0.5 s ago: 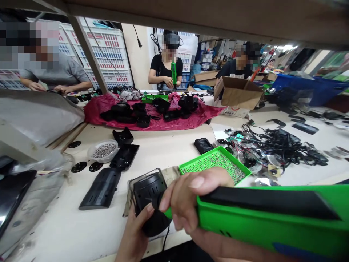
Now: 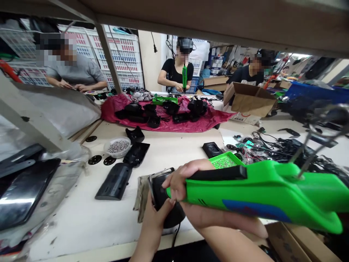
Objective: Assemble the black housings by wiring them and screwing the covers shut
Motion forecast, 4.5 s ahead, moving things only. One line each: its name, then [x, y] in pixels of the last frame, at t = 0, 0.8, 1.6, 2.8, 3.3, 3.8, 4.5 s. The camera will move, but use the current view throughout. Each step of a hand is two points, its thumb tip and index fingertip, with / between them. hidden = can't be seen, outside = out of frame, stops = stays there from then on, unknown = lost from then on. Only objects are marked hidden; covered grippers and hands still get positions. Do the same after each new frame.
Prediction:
black housing with power cord: [166, 198] [170, 198] [165, 192] stops
green electric screwdriver: [256, 193] [241, 169] [266, 186] hidden [285, 177] [245, 176] [227, 144]
left hand: [174, 193]/[162, 178] [177, 192]/[166, 180] [168, 185]/[161, 177] [169, 186]/[165, 181] [168, 187]/[162, 179] [168, 184]/[162, 176] [155, 183]/[158, 176]
right hand: [277, 235]/[186, 177] [280, 203]/[190, 167] [301, 219]/[212, 176] unknown

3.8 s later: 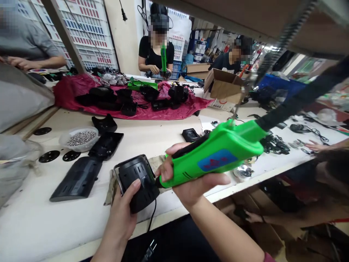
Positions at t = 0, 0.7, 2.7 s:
black housing with power cord: [137, 183] [138, 181] [140, 190]
green electric screwdriver: [210, 156] [198, 128] [192, 120]
left hand: [140, 174]/[135, 167] [126, 175]/[130, 167] [112, 177]/[136, 171]
right hand: [238, 181]/[172, 153] [209, 135]/[183, 125] [141, 203]/[152, 166]

